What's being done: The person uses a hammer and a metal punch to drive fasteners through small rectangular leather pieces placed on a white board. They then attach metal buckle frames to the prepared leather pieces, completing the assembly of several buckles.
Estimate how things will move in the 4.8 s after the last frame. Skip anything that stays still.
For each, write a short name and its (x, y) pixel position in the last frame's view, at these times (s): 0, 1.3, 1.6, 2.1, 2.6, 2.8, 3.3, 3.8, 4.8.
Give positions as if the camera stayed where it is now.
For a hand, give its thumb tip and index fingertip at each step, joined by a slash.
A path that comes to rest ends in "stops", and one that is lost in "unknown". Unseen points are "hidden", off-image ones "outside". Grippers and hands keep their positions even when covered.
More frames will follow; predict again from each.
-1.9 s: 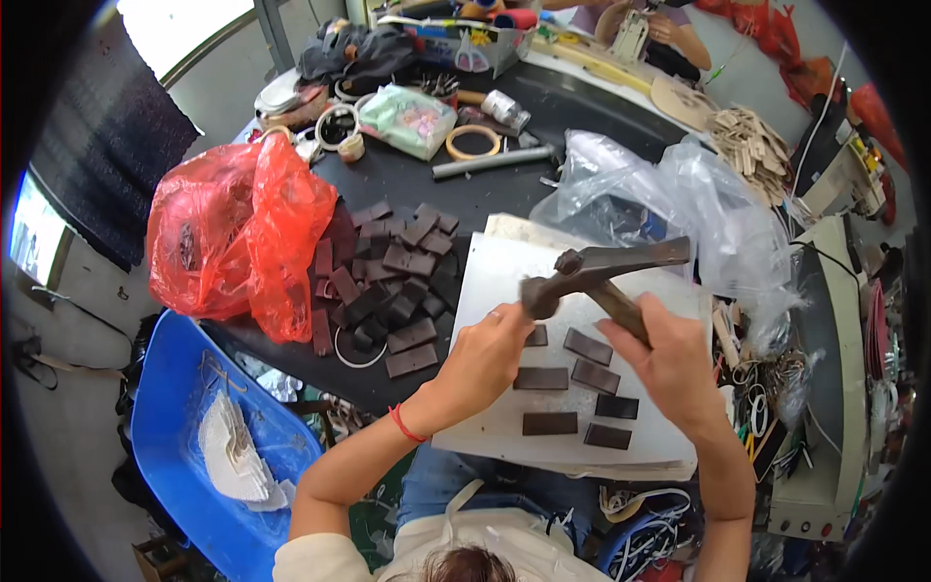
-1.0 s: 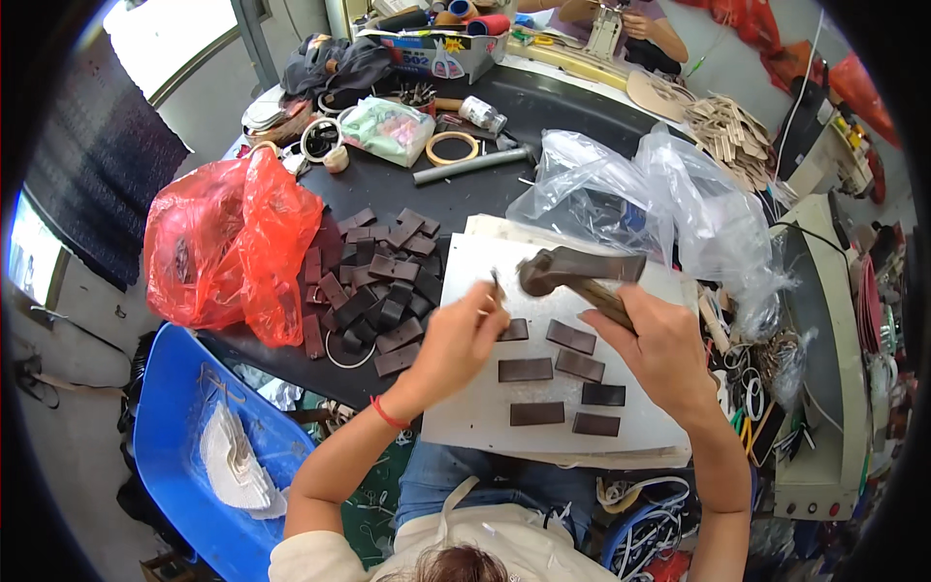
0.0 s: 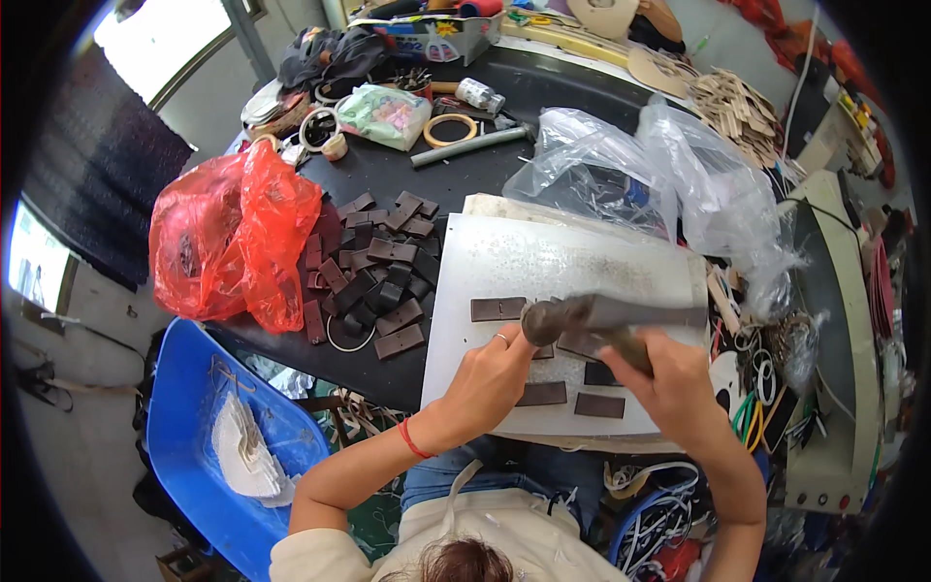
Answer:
hammer with wooden handle: (611, 329) (647, 356) (642, 362) (595, 395) (610, 377) (736, 359) (620, 368) (692, 377) (669, 350)
slim metal punch: hidden (526, 372) (516, 385) (492, 344) (532, 361) (552, 371) (509, 355) (545, 381) (587, 311)
left hand: (525, 359)/(534, 337) (524, 387)/(527, 366) (515, 388)/(521, 375) (500, 355)/(502, 332) (520, 378)/(527, 357) (522, 388)/(537, 362) (514, 368)/(515, 353) (523, 394)/(531, 380) (584, 328)/(586, 315)
right hand: (620, 357)/(653, 356) (644, 391)/(667, 390) (637, 400)/(657, 394) (592, 419)/(627, 414) (620, 404)/(640, 386) (654, 402)/(673, 377) (619, 404)/(645, 395) (652, 407)/(670, 401) (672, 380)/(690, 377)

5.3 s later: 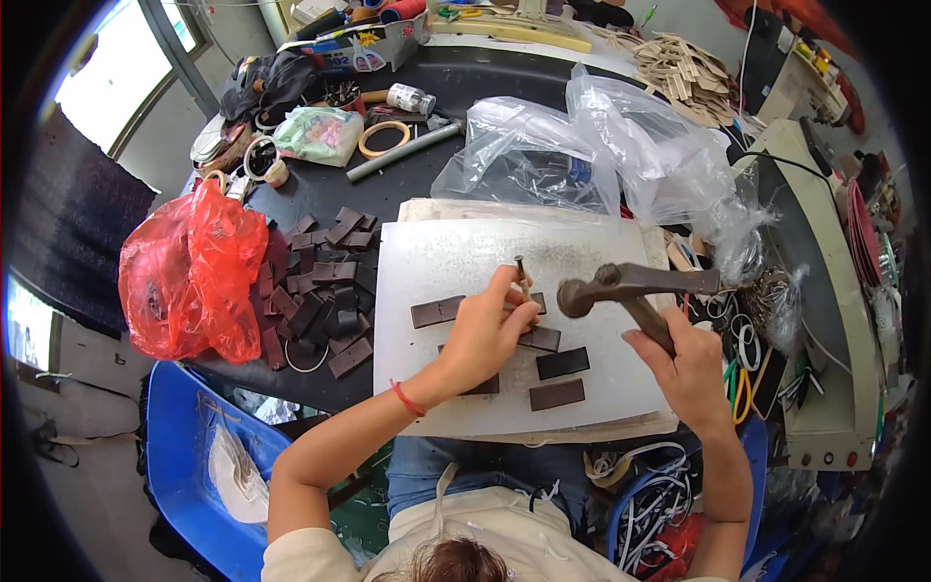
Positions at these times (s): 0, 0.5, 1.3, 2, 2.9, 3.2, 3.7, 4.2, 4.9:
hammer with wooden handle: (633, 298) (636, 308) (638, 304) (800, 220) (618, 273) (591, 276) (622, 384) (605, 374) (637, 327)
slim metal punch: (522, 278) (529, 301) (483, 251) (535, 278) (511, 269) (516, 294) (525, 338) (514, 326) (553, 353)
left hand: (534, 310)/(526, 293) (527, 325)/(530, 314) (498, 263)/(492, 246) (522, 296)/(523, 283) (513, 292)/(513, 280) (516, 309)/(514, 293) (534, 360)/(533, 341) (528, 340)/(525, 323) (544, 365)/(545, 346)
right hand: (627, 337)/(654, 337) (632, 344)/(655, 342) (635, 344)/(663, 345) (687, 264)/(697, 271) (621, 309)/(648, 307) (608, 295)/(639, 297) (621, 401)/(650, 403) (604, 401)/(636, 399) (632, 363)/(664, 362)

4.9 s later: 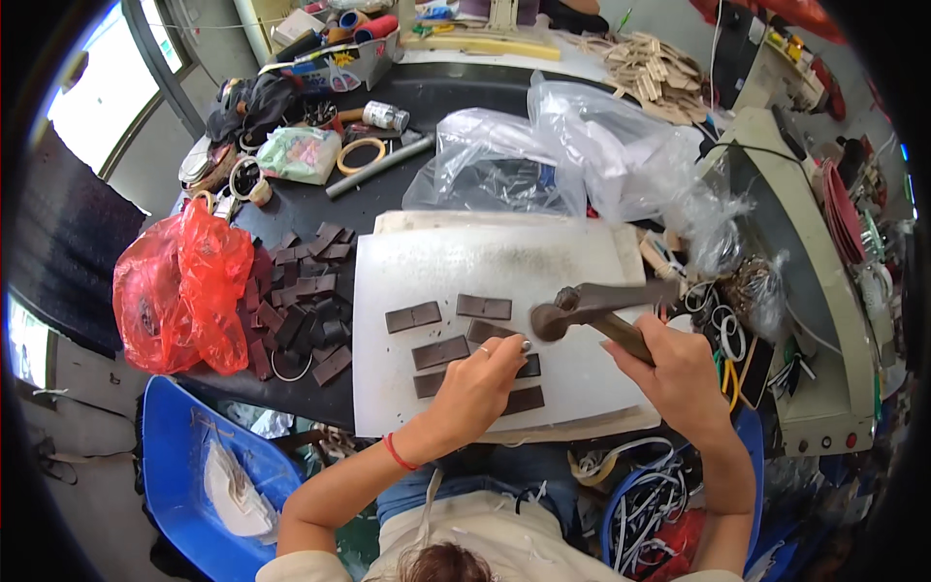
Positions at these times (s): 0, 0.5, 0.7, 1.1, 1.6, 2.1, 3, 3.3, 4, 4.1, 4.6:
hammer with wooden handle: (605, 316) (574, 361) (575, 359) (602, 320) (584, 391) (655, 357) (581, 398) (781, 356) (668, 316) stops
slim metal punch: (525, 348) (494, 326) (501, 333) (493, 347) (484, 361) (526, 376) (511, 372) (540, 393) (396, 336) (379, 328) (308, 294)
brown leather rectangle: (441, 352) (441, 352) (441, 352) (441, 352) (441, 352) (441, 352) (441, 352) (441, 352) (413, 349) hidden hidden
brown leather rectangle: (484, 307) (484, 307) (484, 307) (484, 307) (484, 307) (484, 307) (484, 307) (484, 307) (484, 307) (477, 301) (341, 251)
brown leather rectangle: (492, 335) (492, 335) (492, 335) (492, 335) (492, 335) (492, 335) (492, 335) (492, 335) (491, 324) (484, 322) (342, 272)
black leather rectangle: (524, 365) (524, 365) (524, 365) (524, 365) (524, 365) (524, 365) (524, 365) (524, 365) (524, 365) (476, 347) (357, 311)
left hand: (517, 360)/(517, 341) (503, 344)/(500, 329) (510, 351)/(508, 338) (522, 372)/(518, 356) (498, 376)/(496, 357) (518, 393)/(521, 379) (515, 387)/(512, 371) (528, 406)/(529, 388) (511, 377)/(497, 313) (471, 371)/(454, 305) (336, 285)/(311, 248)
right hand: (602, 352)/(636, 349) (585, 389)/(617, 382) (586, 390)/(618, 383) (610, 363)/(642, 362) (592, 416)/(624, 411) (647, 386)/(668, 391) (591, 425)/(623, 417) (682, 388)/(690, 390) (552, 354)/(561, 314) (481, 356)/(485, 304) (380, 250)/(395, 221)

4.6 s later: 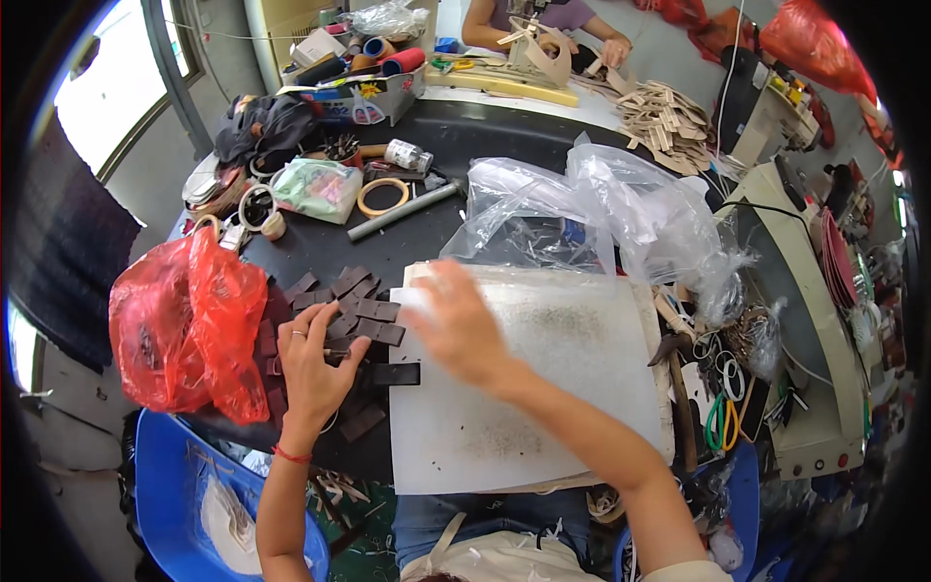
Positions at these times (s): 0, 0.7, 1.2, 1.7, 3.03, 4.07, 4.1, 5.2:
slim metal punch: (335, 352) (480, 251) (430, 250) (379, 259) stops
brown leather rectangle: (566, 460) (566, 460) (566, 460) (566, 460) (566, 460) (566, 460) (566, 460) (477, 434)
clear plastic bag: (529, 221) (542, 224) (537, 234) (533, 246) (523, 248) stops
metal buckle frame: hidden hidden hidden hidden (581, 385) (486, 462) (484, 460) (526, 438)
left hand: (363, 343)/(337, 303) (484, 218)/(478, 213) (457, 258)/(438, 222) (377, 257)/(377, 243) (544, 435)/(541, 412) (478, 451)/(482, 449) (466, 445)/(472, 443) (472, 440)/(470, 419)
right hand: (411, 310)/(426, 280) (513, 226)/(519, 213) (496, 218)/(524, 215) (490, 232)/(496, 213) (585, 375)/(580, 354) (491, 468)/(484, 445) (492, 462)/(486, 437) (537, 434)/(532, 428)

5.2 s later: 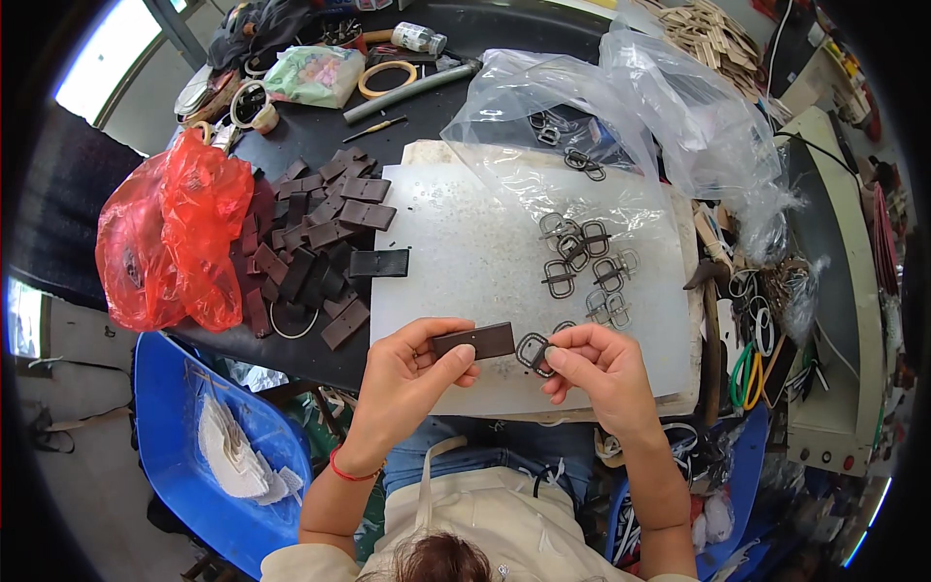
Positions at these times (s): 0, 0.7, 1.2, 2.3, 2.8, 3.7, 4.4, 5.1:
brown leather rectangle: (474, 343) (521, 378) (517, 390) (532, 381) (511, 395) (487, 318) stops
metal buckle frame: (537, 355) (527, 400) (520, 395) hidden (512, 401) hidden hidden hidden
metal buckle frame: (564, 330) (564, 330) (564, 330) (564, 330) (564, 330) (540, 380) (505, 388) (529, 358)
left hand: (470, 351)/(471, 325) (505, 386)/(512, 356) (514, 407)/(521, 373) (509, 394)/(520, 362) (519, 407)/(518, 379) (527, 386)/(527, 362) (485, 374)/(494, 373) (359, 229)/(363, 204)
right hand: (551, 352)/(546, 343) (542, 409)/(543, 389) (544, 398)/(547, 377) (548, 394)/(553, 352) (542, 402)/(539, 378) (550, 384)/(554, 360) (507, 400)/(505, 368) (542, 372)/(540, 347)

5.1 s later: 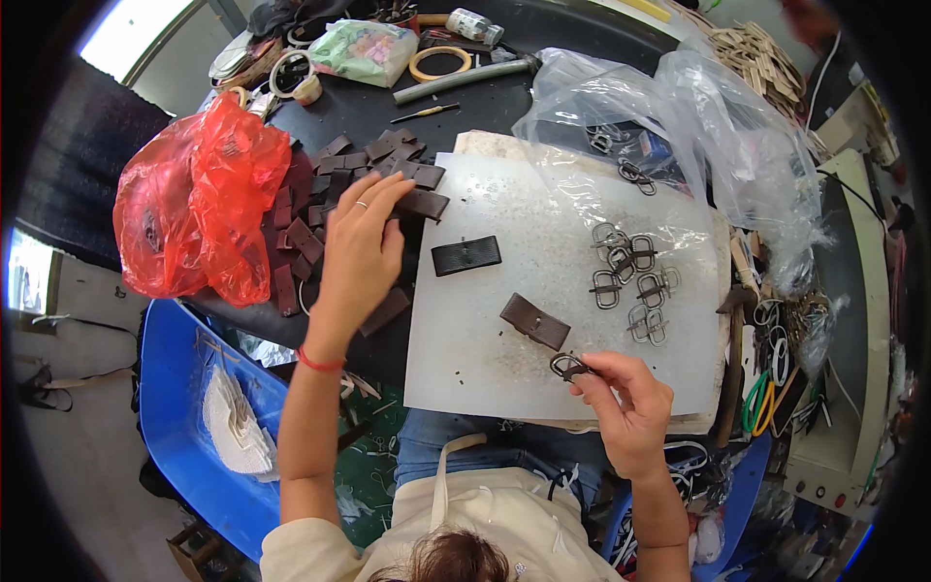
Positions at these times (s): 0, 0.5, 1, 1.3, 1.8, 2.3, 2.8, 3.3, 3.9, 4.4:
brown leather rectangle: (420, 202) (559, 356) (575, 373) (565, 382) (590, 400) (573, 391) (542, 365) (534, 308) stops
metal buckle frame: (569, 365) (563, 394) (571, 390) (565, 392) (585, 404) hidden hidden hidden hidden hidden
metal buckle frame: (605, 290) (605, 290) (605, 290) (605, 290) (605, 290) (605, 290) (605, 290) (580, 343) (546, 376) (550, 357)
left hand: (407, 215)/(413, 190) (542, 359)/(550, 330) (559, 393)/(570, 360) (558, 404)/(566, 364) (557, 406)/(573, 380) (552, 397)/(562, 368) (543, 372)/(545, 345) (563, 343)/(566, 314) (537, 356)/(542, 363) (370, 321)/(373, 308)
right hand: (579, 380)/(582, 356) (575, 403)/(580, 387) (581, 396)/(585, 378) (581, 384)/(591, 351) (588, 403)/(593, 373) (585, 393)/(585, 370) (573, 373)/(585, 351) (600, 346)/(603, 323) (548, 397)/(557, 361) (567, 365)/(565, 339)

